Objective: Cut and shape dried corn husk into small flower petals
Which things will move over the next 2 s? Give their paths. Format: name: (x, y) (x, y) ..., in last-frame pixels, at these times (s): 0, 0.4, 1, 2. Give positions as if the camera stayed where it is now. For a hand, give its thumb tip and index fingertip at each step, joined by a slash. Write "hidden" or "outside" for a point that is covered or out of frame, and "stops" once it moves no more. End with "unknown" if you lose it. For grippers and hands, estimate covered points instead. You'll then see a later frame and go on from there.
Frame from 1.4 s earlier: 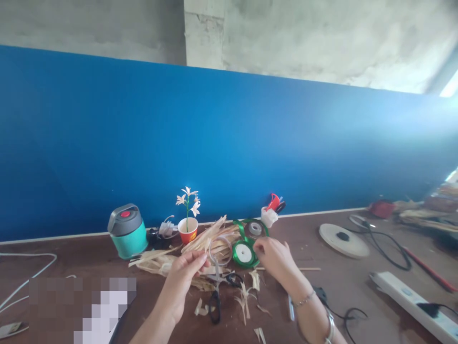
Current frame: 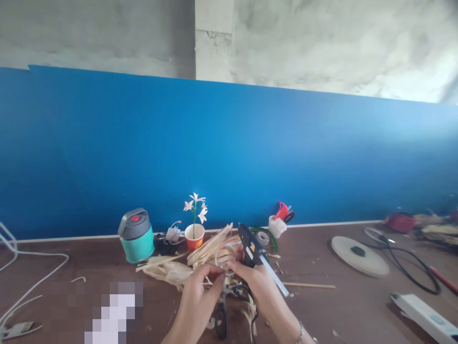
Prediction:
black hot glue gun: (250, 249) (246, 261) hidden (234, 269)
small corn husk flower bud on a stem: (225, 269) (215, 250) stops
left hand: (223, 275)/(224, 278) (208, 261)/(210, 266) stops
right hand: (228, 261)/(234, 253) (235, 265)/(234, 262) unknown

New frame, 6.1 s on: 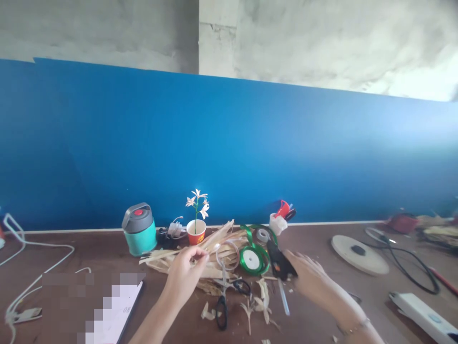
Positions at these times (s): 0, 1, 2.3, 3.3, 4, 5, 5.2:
black hot glue gun: (282, 264) (291, 289) stops
small corn husk flower bud on a stem: (215, 247) (213, 242) (220, 247) (219, 251) (220, 251) (224, 247) (225, 247)
small corn husk petal: (210, 315) (202, 311) (221, 255) stops
left hand: (207, 255)/(208, 258) (204, 250)/(206, 254) (210, 258)/(213, 263) (212, 261)/(217, 266) stops
right hand: (296, 278)/(279, 259) (214, 310)/(202, 313) (228, 255)/(223, 255) (229, 258)/(219, 257) (229, 258)/(219, 256) (221, 256)/(223, 259) (222, 255)/(223, 260)

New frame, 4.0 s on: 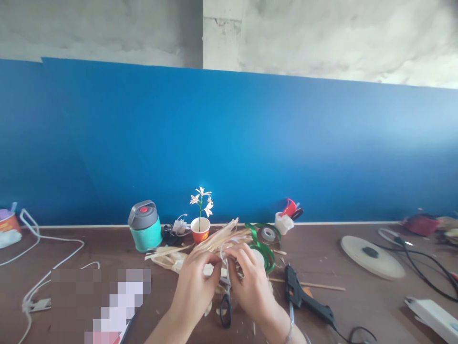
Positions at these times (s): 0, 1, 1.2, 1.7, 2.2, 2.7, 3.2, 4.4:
right hand: (232, 257)/(222, 256) (225, 255)/(226, 258) (226, 255)/(226, 259) (226, 255)/(229, 261) (227, 256)/(229, 262) (226, 257)/(227, 261) (225, 259)/(224, 252) (229, 257)/(230, 242)

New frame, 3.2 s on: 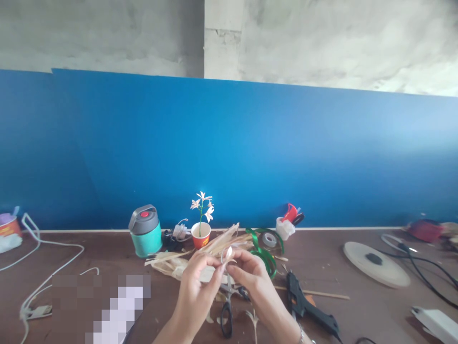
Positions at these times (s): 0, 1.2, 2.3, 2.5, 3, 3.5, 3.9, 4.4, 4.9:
right hand: (226, 265)/(225, 258) (230, 263)/(231, 247) (226, 260)/(228, 261) (226, 259)/(226, 271) (222, 263)/(223, 269) (223, 261)/(223, 268) stops

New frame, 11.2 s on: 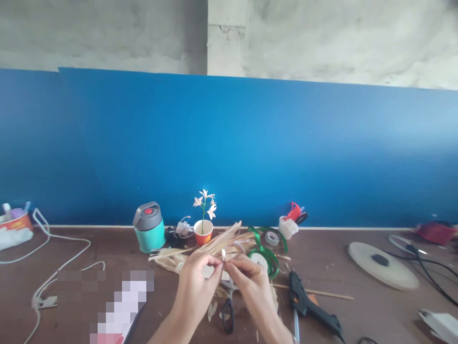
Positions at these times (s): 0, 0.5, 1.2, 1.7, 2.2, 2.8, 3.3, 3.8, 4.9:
small corn husk flower bud on a stem: (223, 254) (223, 254) (229, 259) (228, 258) (230, 261) (229, 260) (228, 260) (231, 269) (229, 264)
small corn husk petal: (223, 257) (223, 257) (229, 262) (228, 261) (230, 263) (229, 263) (229, 263) (231, 272) (230, 267)
left hand: (217, 262)/(220, 269) (218, 263)/(221, 269) (230, 267)/(229, 268) (232, 268)/(231, 275) (232, 271)/(230, 274) (232, 272)/(228, 280) (233, 272)/(226, 279) (237, 284)/(228, 289) (232, 274)/(227, 279)
right hand: (224, 263)/(222, 268) (224, 264)/(224, 266) (231, 259)/(232, 272) (233, 258)/(233, 271) (234, 259)/(236, 271) (234, 261)/(238, 275) (233, 261)/(238, 275) (233, 264)/(237, 272) (239, 248)/(236, 266)

